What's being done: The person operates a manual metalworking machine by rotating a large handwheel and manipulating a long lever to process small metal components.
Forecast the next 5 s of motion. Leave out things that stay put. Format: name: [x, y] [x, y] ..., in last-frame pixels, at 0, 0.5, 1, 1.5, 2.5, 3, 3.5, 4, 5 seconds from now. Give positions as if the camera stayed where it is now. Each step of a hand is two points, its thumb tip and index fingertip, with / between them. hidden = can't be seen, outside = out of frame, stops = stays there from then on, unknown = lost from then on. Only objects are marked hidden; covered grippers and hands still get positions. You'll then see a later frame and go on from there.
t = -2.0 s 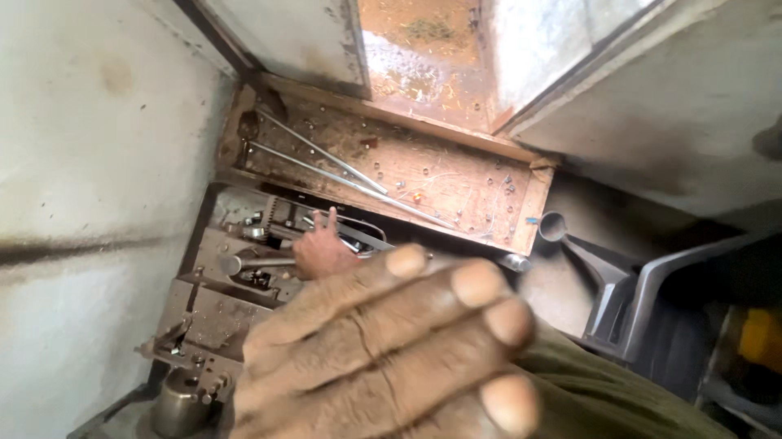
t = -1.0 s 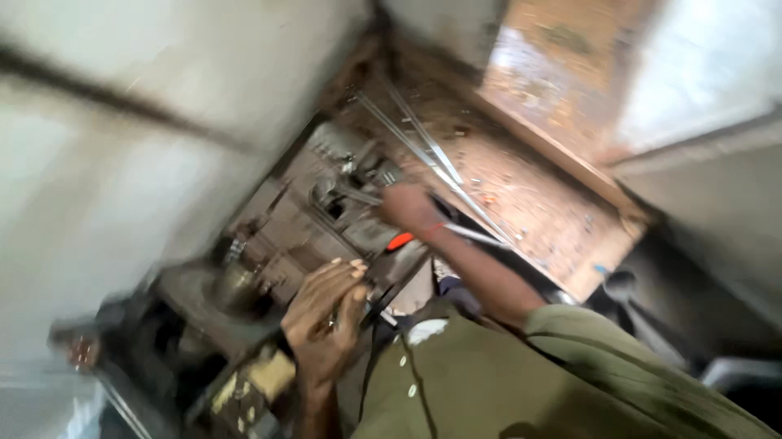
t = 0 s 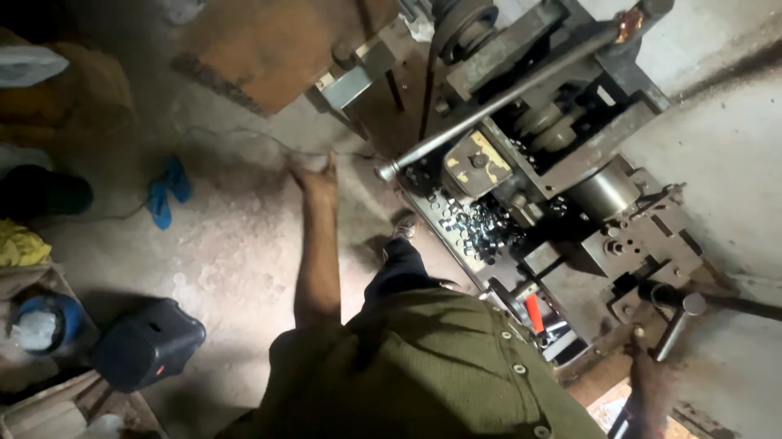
long steel lever with red cloth tie: [503, 100] [503, 100] [503, 100] [503, 100] [484, 107] [461, 64] [483, 100] [517, 106] [480, 103]
round metal handwheel: [507, 305] [507, 305] [507, 305] [507, 305] [507, 305] [507, 305] [534, 333] [614, 283] [514, 326]
dark steel handle with cylindrical hub: [654, 368] [659, 380] [657, 400] [667, 402] [654, 404] [649, 414] stops
left hand: [291, 136]/[290, 126] [233, 104]/[280, 64] [350, 131]/[378, 125] [442, 184]/[426, 157] [387, 150]/[387, 148] [321, 86]/[339, 83] [337, 104]/[356, 89] [345, 92]/[371, 86] [346, 102]/[369, 99]
right hand: [634, 329]/[628, 349] [647, 339]/[633, 354] [633, 357]/[652, 385] [654, 370]/[659, 388] [648, 370]/[654, 392] [583, 383]/[602, 390] [521, 354]/[510, 360] [583, 295]/[479, 215] [489, 303]/[488, 300]

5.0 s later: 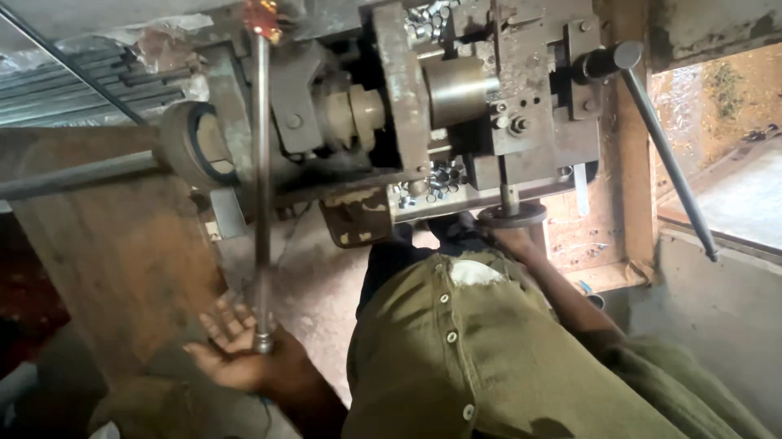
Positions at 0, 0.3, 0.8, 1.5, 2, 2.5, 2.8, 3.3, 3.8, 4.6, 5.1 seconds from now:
long steel lever with red cloth tie: [263, 183] [233, 182] [215, 204] [210, 199] [205, 202] [210, 205] [210, 205] [210, 205] [209, 210] [215, 213] [218, 210]
left hand: [188, 351]/[200, 316] [159, 349]/[169, 330] [133, 381]/[158, 363] [121, 365]/[141, 347] [121, 364]/[137, 349] [127, 362]/[143, 348] [127, 361]/[157, 351] [136, 367]/[138, 344] [127, 369]/[144, 352] [142, 360]/[137, 359] [169, 327]/[136, 341]
right hand: [477, 227]/[475, 223] [460, 230]/[457, 225] [461, 234]/[461, 225] [487, 237]/[484, 230] [482, 228]/[475, 222] [514, 227]/[508, 221] [481, 239]/[483, 241] [542, 213]/[515, 225] [551, 210]/[520, 236] [551, 210]/[527, 242] [512, 234]/[509, 234]

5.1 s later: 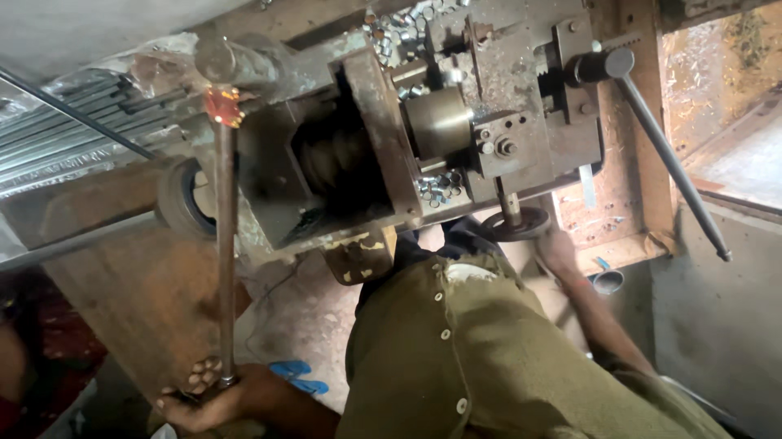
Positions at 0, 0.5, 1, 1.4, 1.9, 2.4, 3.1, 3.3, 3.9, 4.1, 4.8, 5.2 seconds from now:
left hand: [195, 371]/[167, 388] [211, 370]/[180, 387] [219, 371]/[190, 398] [154, 415]/[163, 393] [152, 414]/[165, 392] [156, 410]/[173, 384] [172, 411]/[167, 391] [202, 377]/[169, 403] [199, 379]/[161, 396] [167, 405]/[150, 402] [180, 404]/[151, 405] [174, 404]/[163, 389]
right hand: [524, 229]/[522, 228] [529, 226]/[535, 219] [504, 224]/[502, 219] [534, 236]/[530, 230] [540, 220]/[520, 224] [566, 212]/[535, 237] [489, 232]/[488, 225] [531, 231]/[525, 236] [484, 238]/[482, 220] [526, 233]/[522, 223] [556, 213]/[528, 235] [564, 208]/[535, 238]

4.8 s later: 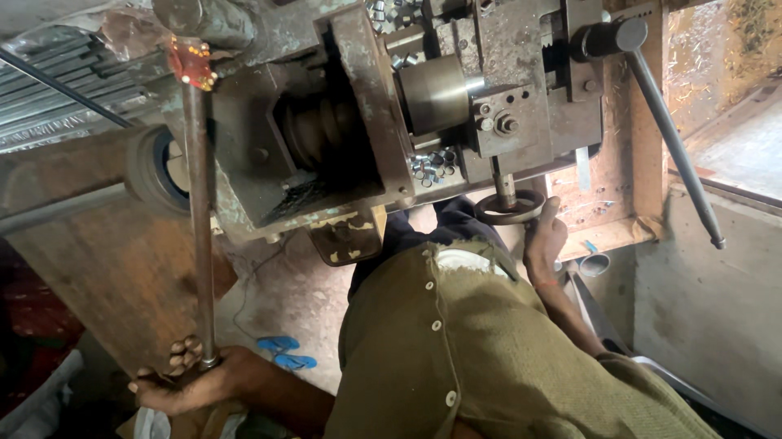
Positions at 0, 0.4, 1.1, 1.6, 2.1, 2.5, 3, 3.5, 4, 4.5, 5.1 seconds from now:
left hand: [159, 385]/[127, 385] [152, 385]/[141, 368] [155, 380]/[128, 379] [182, 355]/[144, 379] [138, 393]/[124, 369] [129, 390]/[134, 363] [131, 390]/[140, 363] [137, 390]/[137, 360] [200, 344]/[157, 388] [129, 393]/[143, 367] [137, 393]/[135, 366]
right hand: [556, 197]/[525, 219] [564, 192]/[531, 221] [524, 218]/[518, 222] [486, 210]/[486, 198] [486, 217]/[484, 215] [548, 195]/[521, 218] [552, 191]/[526, 220] [522, 212]/[517, 212] [488, 211]/[492, 204] [488, 215]/[489, 206] [554, 193]/[525, 219]

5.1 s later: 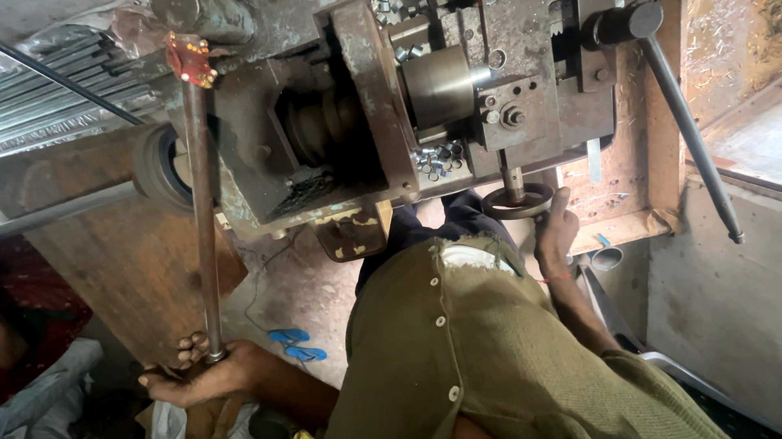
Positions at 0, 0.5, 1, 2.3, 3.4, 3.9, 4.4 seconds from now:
long steel lever with red cloth tie: [203, 210] [202, 211] [199, 210] [209, 220] [202, 219] [232, 209] [208, 227]
left hand: [150, 386]/[148, 360] [181, 356]/[144, 370] [139, 385]/[144, 358] [203, 340]/[168, 377] [188, 362]/[151, 387] [245, 333]/[200, 367] [224, 351]/[179, 386]
right hand: [567, 190]/[537, 216] [546, 198]/[528, 214] [515, 226]/[512, 230] [500, 228]/[502, 230] [496, 209]/[489, 202] [525, 201]/[532, 184] [509, 203]/[515, 186]

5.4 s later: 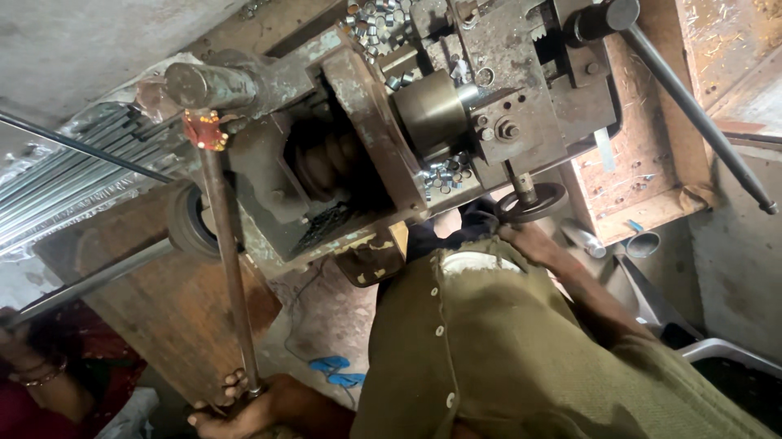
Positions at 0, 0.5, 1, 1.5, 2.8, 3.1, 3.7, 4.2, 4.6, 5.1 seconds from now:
left hand: [223, 386]/[195, 412] [226, 383]/[197, 419] [214, 401]/[205, 404] [200, 420]/[217, 402] [214, 421]/[209, 410] [229, 389]/[206, 416] [229, 390]/[203, 415] [220, 384]/[190, 415] [244, 375]/[209, 423] [223, 382]/[194, 423]
right hand: [499, 230]/[497, 224] [516, 210]/[517, 201] [552, 212]/[536, 223] [578, 197]/[542, 216] [586, 184]/[560, 218] [587, 180]/[561, 215] [589, 178]/[561, 210] [529, 207]/[527, 205] [523, 208]/[524, 200] [524, 224]/[519, 224]

